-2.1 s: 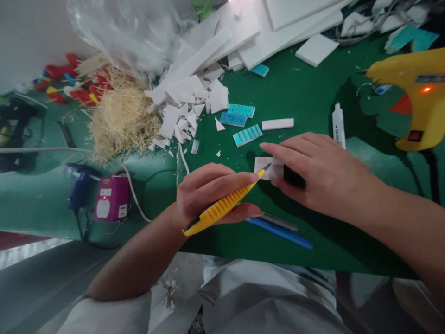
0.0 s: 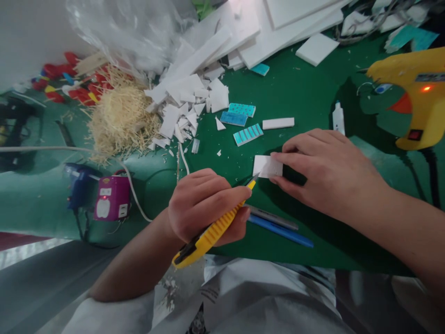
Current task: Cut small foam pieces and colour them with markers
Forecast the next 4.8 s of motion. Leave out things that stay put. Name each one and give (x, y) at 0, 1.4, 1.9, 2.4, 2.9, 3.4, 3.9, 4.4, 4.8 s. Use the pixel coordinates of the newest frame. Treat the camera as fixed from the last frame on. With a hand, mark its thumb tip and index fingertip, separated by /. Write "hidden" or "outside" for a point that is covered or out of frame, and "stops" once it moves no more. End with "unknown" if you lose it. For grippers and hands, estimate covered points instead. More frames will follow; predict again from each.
yellow utility knife: (214, 229) (215, 215) (223, 213) (226, 212) (227, 213) (227, 216) (228, 216) (229, 215) (230, 221)
left hand: (241, 201)/(253, 199) (257, 206)/(249, 187) (266, 211)/(255, 186) (268, 213)/(261, 187) (269, 211)/(261, 187) (272, 211)/(261, 188) (269, 212)/(261, 189) (267, 210)/(261, 186) (265, 208)/(262, 190)
right hand: (274, 170)/(270, 163) (278, 174)/(261, 146) (274, 173)/(257, 153) (273, 171)/(259, 153) (272, 172)/(259, 158) (271, 173)/(259, 162) stops

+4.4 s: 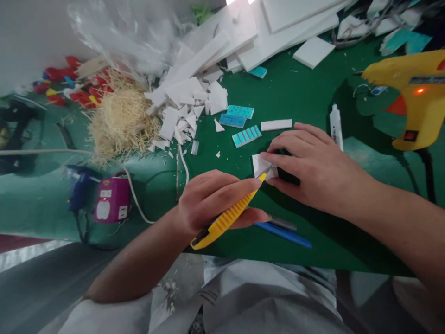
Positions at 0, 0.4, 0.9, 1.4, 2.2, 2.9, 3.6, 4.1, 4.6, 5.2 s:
yellow utility knife: (227, 216) (229, 222) (224, 227) (218, 234) (206, 229) (234, 212) (236, 212) (236, 213) (227, 220) (219, 224)
left hand: (265, 211)/(259, 187) (263, 208)/(260, 191) (254, 206)/(256, 194) (246, 207)/(253, 198) (245, 213)/(244, 200) (268, 208)/(265, 186) (267, 206)/(267, 187) (268, 202)/(266, 186) (258, 200)/(259, 190) (251, 201)/(252, 193)
right hand: (269, 174)/(260, 161) (269, 173)/(260, 163) (269, 173)/(261, 162) (269, 172)/(261, 162) (277, 166)/(267, 157) (274, 170)/(265, 157) (275, 168)/(264, 158) (275, 168)/(265, 159) (276, 168)/(268, 157) (273, 169)/(268, 156)

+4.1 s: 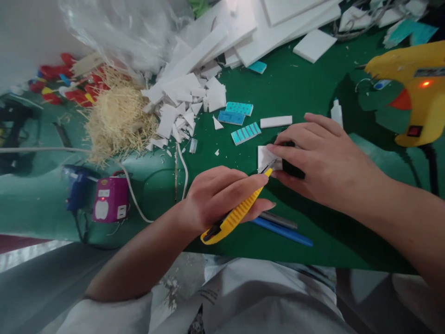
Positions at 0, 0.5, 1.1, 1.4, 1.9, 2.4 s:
yellow utility knife: (236, 212) (226, 219) (218, 224) (200, 232) (219, 210) (231, 207)
left hand: (269, 201)/(266, 185) (258, 198)/(259, 188) (250, 200)/(252, 191) (238, 200)/(243, 198) (255, 203)/(252, 186) (264, 201)/(265, 184)

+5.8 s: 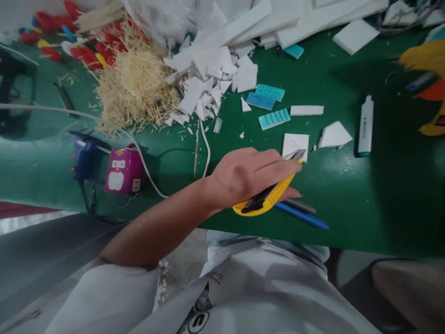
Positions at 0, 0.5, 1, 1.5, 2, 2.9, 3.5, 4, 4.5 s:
yellow utility knife: (270, 194) (267, 193) (267, 190) (263, 185) (264, 184) (266, 181) (265, 179) (265, 184) (242, 190)
left hand: (301, 198)/(297, 169) (302, 196)/(295, 169) (298, 193)/(294, 166) (297, 186)/(291, 161) (297, 180)/(291, 158) (301, 178)/(293, 159) (299, 179)/(294, 157) (296, 175)/(293, 163) (279, 171)/(278, 171)

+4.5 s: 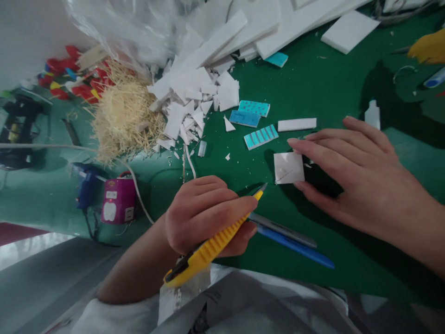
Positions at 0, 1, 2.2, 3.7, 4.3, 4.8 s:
yellow utility knife: (212, 244) (242, 217) (249, 235) (222, 246) (244, 228) (243, 242)
left hand: (257, 216)/(259, 211) (282, 213)/(278, 190) (271, 209)/(277, 198) (255, 219)/(268, 209) (276, 209)/(276, 199) (267, 210)/(274, 202)
right hand: (300, 175)/(282, 149) (299, 172)/(281, 149) (294, 175)/(287, 154) (293, 177)/(285, 167) stops

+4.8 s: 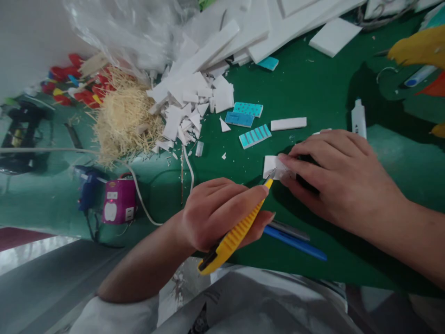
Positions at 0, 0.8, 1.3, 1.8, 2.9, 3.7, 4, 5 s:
yellow utility knife: (236, 233) (229, 248) (198, 230) (197, 156) (205, 142) stops
small scored white foam piece: (280, 168) (280, 168) (280, 168) (291, 163) (296, 163) (290, 166) (290, 167) (300, 179)
left hand: (260, 204)/(265, 196) (249, 213)/(261, 203) (235, 200)/(241, 189) (200, 148)/(209, 132) (294, 185)/(280, 178) (308, 180)/(281, 179) (312, 180)/(282, 178) (333, 196)/(290, 184)
right hand: (284, 173)/(280, 163) (284, 175)/(280, 162) (286, 174)/(279, 162) (299, 167)/(285, 148) (303, 162)/(308, 158) (304, 162)/(283, 136) (301, 162)/(281, 144) (305, 172)/(289, 150)

